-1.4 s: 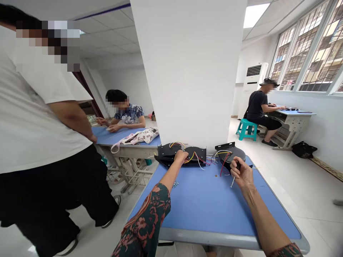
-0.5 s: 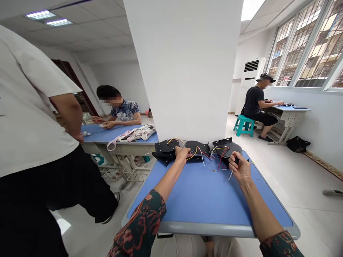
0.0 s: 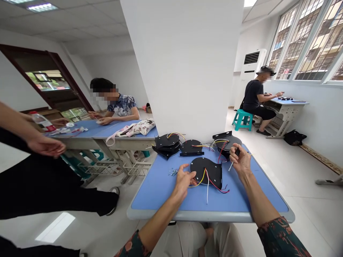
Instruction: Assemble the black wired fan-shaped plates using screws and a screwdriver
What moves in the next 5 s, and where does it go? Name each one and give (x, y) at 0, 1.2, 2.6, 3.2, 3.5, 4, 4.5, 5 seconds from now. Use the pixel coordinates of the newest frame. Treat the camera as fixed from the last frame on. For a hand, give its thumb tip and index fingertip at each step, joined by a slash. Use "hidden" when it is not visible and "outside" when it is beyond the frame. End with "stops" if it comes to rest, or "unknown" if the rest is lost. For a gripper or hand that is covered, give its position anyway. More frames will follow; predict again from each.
black fan-shaped plate with wires: (206, 172) (212, 177) stops
black-handled screwdriver: (235, 158) (222, 152) (220, 154) stops
left hand: (196, 171)/(189, 165) (216, 158)/(218, 157) (220, 163)/(220, 166) stops
right hand: (238, 146)/(235, 145) (224, 148)/(224, 148) (217, 151)/(216, 151) (218, 152)/(215, 150) (216, 152)/(215, 148) (216, 152)/(216, 146) stops

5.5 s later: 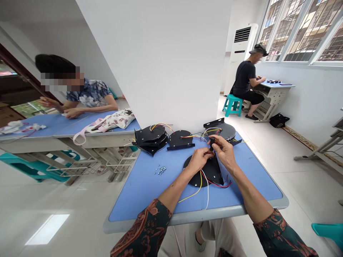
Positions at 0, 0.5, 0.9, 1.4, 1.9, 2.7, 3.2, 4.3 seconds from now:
black-handled screwdriver: (212, 146) (213, 145) (213, 146) (212, 145) (216, 142) (225, 137) stops
left hand: (212, 155)/(212, 158) (212, 155)/(213, 159) (211, 156)/(212, 157) (211, 155)/(211, 157) (210, 156)/(211, 159) (209, 157)/(211, 157) (212, 158)/(211, 158) (162, 160)/(163, 162)
right hand: (213, 145)/(209, 137) (214, 145)/(210, 136) (212, 145)/(209, 138) (210, 144)/(209, 138) (216, 142)/(214, 134) (224, 137)/(225, 131) (224, 137)/(224, 131) (221, 138)/(223, 131)

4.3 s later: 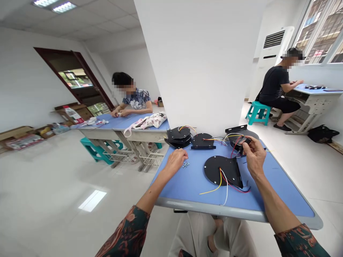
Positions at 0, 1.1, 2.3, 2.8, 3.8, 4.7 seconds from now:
black-handled screwdriver: (244, 142) (238, 146) (246, 169) (246, 166) (241, 166) (241, 164)
left hand: (186, 157)/(187, 159) (224, 159)/(225, 160) (238, 177)/(236, 179) (239, 177)/(236, 179) (238, 179)/(233, 178) (238, 181)/(234, 179)
right hand: (243, 143)/(244, 137) (236, 146)/(235, 141) (246, 170)/(246, 163) (243, 165)/(244, 160) (238, 164)/(238, 165) (237, 163)/(236, 160)

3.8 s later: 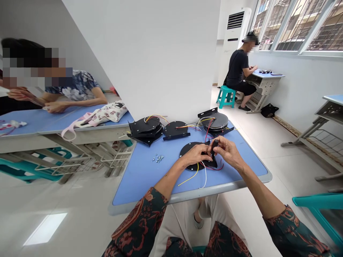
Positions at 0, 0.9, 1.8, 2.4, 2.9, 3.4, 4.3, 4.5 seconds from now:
black-handled screwdriver: (214, 147) (215, 145) (215, 145) (216, 146) (216, 145) (218, 145) (230, 153) (229, 155)
left hand: (214, 160)/(209, 160) (214, 161)/(210, 160) (213, 159)/(209, 159) (215, 160)/(210, 160) (214, 160)/(210, 161) (213, 158)/(211, 161) (212, 159)/(210, 160) (205, 149)/(206, 150)
right hand: (212, 146)/(213, 147) (211, 145)/(210, 142) (212, 145)/(211, 139) (214, 146)/(211, 144) (217, 145)/(212, 138) (216, 146)/(211, 136) (235, 150)/(235, 144) (233, 150)/(235, 144)

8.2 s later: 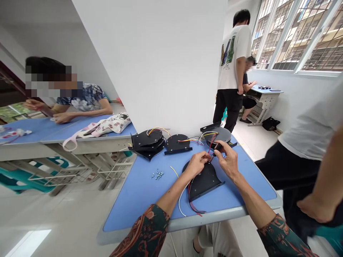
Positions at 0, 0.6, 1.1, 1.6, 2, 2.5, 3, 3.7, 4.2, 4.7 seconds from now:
left hand: (206, 161)/(212, 159) (207, 160)/(211, 159) (208, 161)/(213, 161) (211, 159)/(214, 162) (211, 156)/(211, 163) (214, 158)/(210, 163) (212, 158)/(212, 163) stops
right hand: (215, 149)/(214, 142) (214, 150)/(213, 143) (214, 150)/(212, 143) (210, 150)/(206, 145) (207, 147)/(205, 142) (208, 147)/(207, 143) (210, 149)/(207, 145) (210, 150)/(208, 146) (213, 148)/(211, 143) (213, 149)/(211, 143)

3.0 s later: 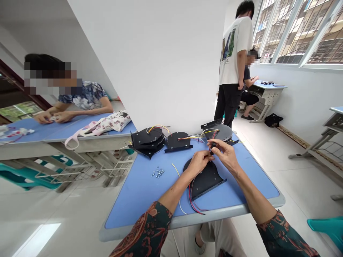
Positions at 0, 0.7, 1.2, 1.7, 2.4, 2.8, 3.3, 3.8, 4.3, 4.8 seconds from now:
black-handled screwdriver: (212, 148) (214, 148) (214, 148) (214, 147) (214, 146) (223, 142) (227, 140) (229, 138) (225, 140) (223, 141)
left hand: (213, 155)/(213, 160) (212, 157)/(211, 160) (212, 158)/(212, 160) (212, 158)/(212, 160) (212, 158)/(211, 160) (210, 157)/(212, 160) (212, 159)/(211, 161) (210, 157)/(210, 158) (168, 159)/(170, 161) (165, 167)/(167, 168)
right hand: (211, 147)/(207, 142) (211, 147)/(209, 143) (214, 145)/(212, 140) (214, 146)/(212, 140) (212, 147)/(211, 142) (223, 143)/(223, 136) (226, 141)/(227, 135) (227, 140)/(228, 134) (223, 142)/(224, 135) (222, 142)/(223, 137)

